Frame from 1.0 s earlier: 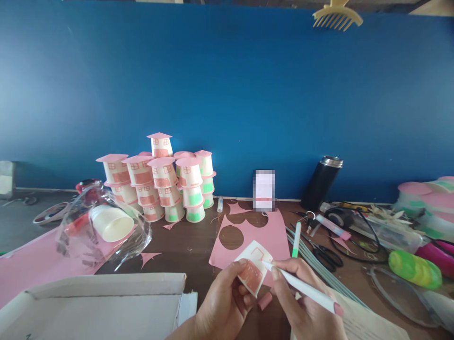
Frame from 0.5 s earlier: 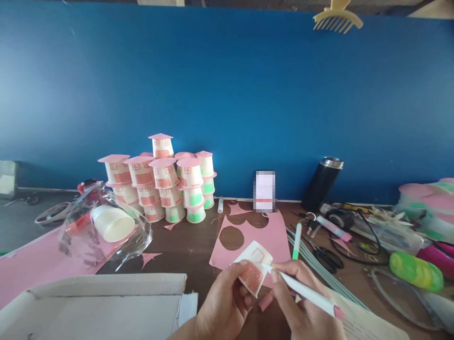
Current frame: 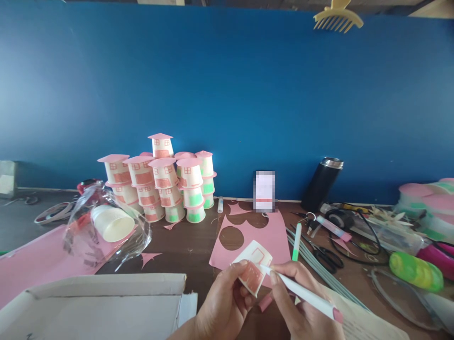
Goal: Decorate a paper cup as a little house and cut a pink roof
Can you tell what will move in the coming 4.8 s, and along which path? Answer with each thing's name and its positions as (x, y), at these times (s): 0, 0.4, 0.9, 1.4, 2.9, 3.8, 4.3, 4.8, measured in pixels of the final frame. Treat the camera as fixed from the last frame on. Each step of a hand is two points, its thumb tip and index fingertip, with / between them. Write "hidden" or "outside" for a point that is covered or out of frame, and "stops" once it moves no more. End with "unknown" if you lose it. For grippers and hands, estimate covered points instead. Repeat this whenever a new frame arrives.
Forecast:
white marker with pink end: (302, 293) (311, 296) (307, 292) (304, 292) (301, 290) (317, 291) (310, 288) (309, 287)
left hand: (245, 262)/(248, 271) (245, 261)/(246, 268) (254, 264)/(254, 279) (256, 263)/(257, 283) (248, 260)/(253, 272) (248, 260)/(246, 269) (254, 263)/(252, 281) (253, 261)/(254, 277)
right hand: (275, 277)/(273, 278) (281, 275)/(280, 273) (278, 275)/(276, 272) (275, 275)/(274, 273) (274, 275)/(272, 274) (286, 273)/(284, 269) (281, 271)/(277, 270) (280, 271)/(277, 271)

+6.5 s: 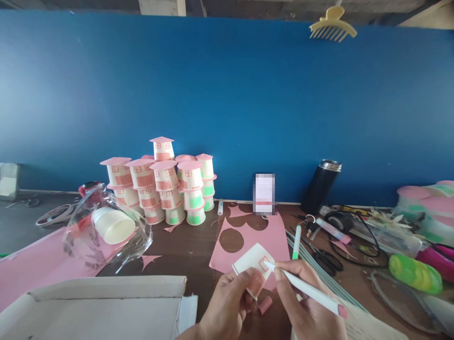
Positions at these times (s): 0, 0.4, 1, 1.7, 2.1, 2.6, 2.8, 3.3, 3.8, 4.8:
left hand: (252, 266)/(254, 286) (251, 263)/(252, 286) (253, 265)/(253, 283) (252, 266)/(252, 281) (252, 265)/(252, 277) (251, 265)/(250, 274) (249, 266)/(250, 274) (245, 265)/(248, 274) (243, 264)/(247, 270) (251, 264)/(251, 277)

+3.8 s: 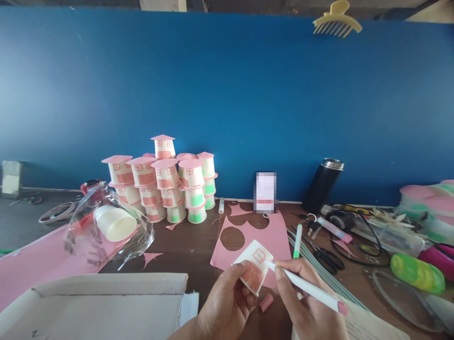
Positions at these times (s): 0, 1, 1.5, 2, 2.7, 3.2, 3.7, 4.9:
white marker with pink end: (306, 286) (311, 286) (310, 285) (310, 285) (308, 286) (308, 288) (305, 289) (317, 288)
right hand: (278, 271)/(276, 273) (283, 270)/(280, 268) (282, 269)/(280, 268) (281, 269)/(279, 269) (280, 271)/(278, 271) (279, 272)/(276, 272) (279, 274)/(276, 275) (290, 269)/(287, 258)

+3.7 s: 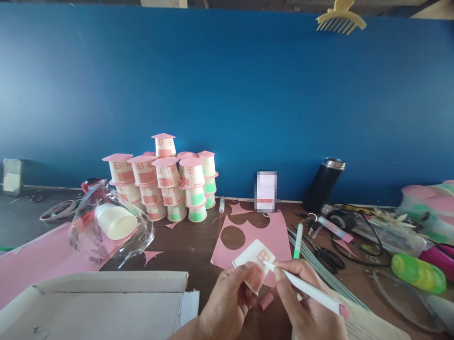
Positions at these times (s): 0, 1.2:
white marker with pink end: (306, 288) (318, 288)
left hand: (253, 261)/(255, 274) (244, 259)/(244, 264)
right hand: (280, 273)/(277, 274) (291, 268)/(287, 257)

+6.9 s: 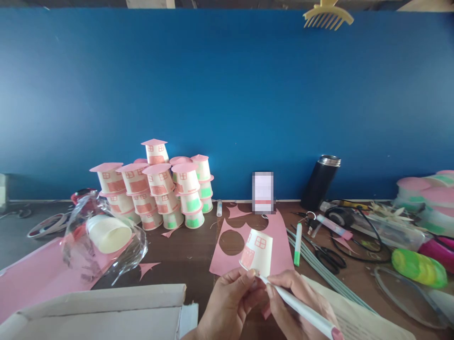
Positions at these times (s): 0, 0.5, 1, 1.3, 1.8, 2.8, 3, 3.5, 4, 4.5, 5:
left hand: (255, 270)/(257, 278) (255, 268)/(256, 276) (252, 268)/(255, 275) (251, 268)/(254, 275) (249, 267)/(250, 273) (250, 267)/(252, 273) (250, 267)/(253, 274) (251, 268)/(253, 278) (247, 263)/(249, 272) (243, 262)/(246, 269) (242, 263)/(244, 268)

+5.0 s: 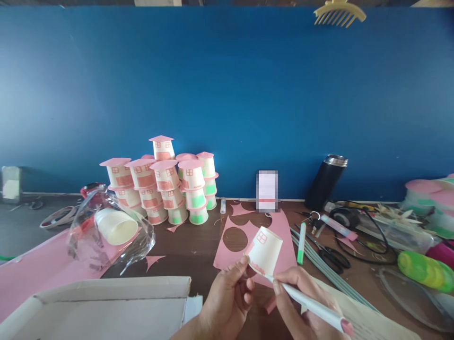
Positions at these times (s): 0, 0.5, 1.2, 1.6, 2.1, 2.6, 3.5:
white marker with pink end: (310, 303) (318, 287) (310, 276) (314, 282) (320, 301) (320, 307) (320, 307)
left hand: (246, 258)/(248, 264) (240, 257)/(242, 260) (247, 261)/(254, 261) (259, 270)/(266, 270) (254, 263)/(260, 267) (259, 266)/(264, 274) (259, 266)/(264, 275)
right hand: (278, 286)/(279, 293) (294, 260)/(287, 253) (284, 257)/(287, 255) (283, 258)/(285, 254) (299, 277)/(285, 258) (283, 281)/(285, 282) (279, 280)/(281, 285)

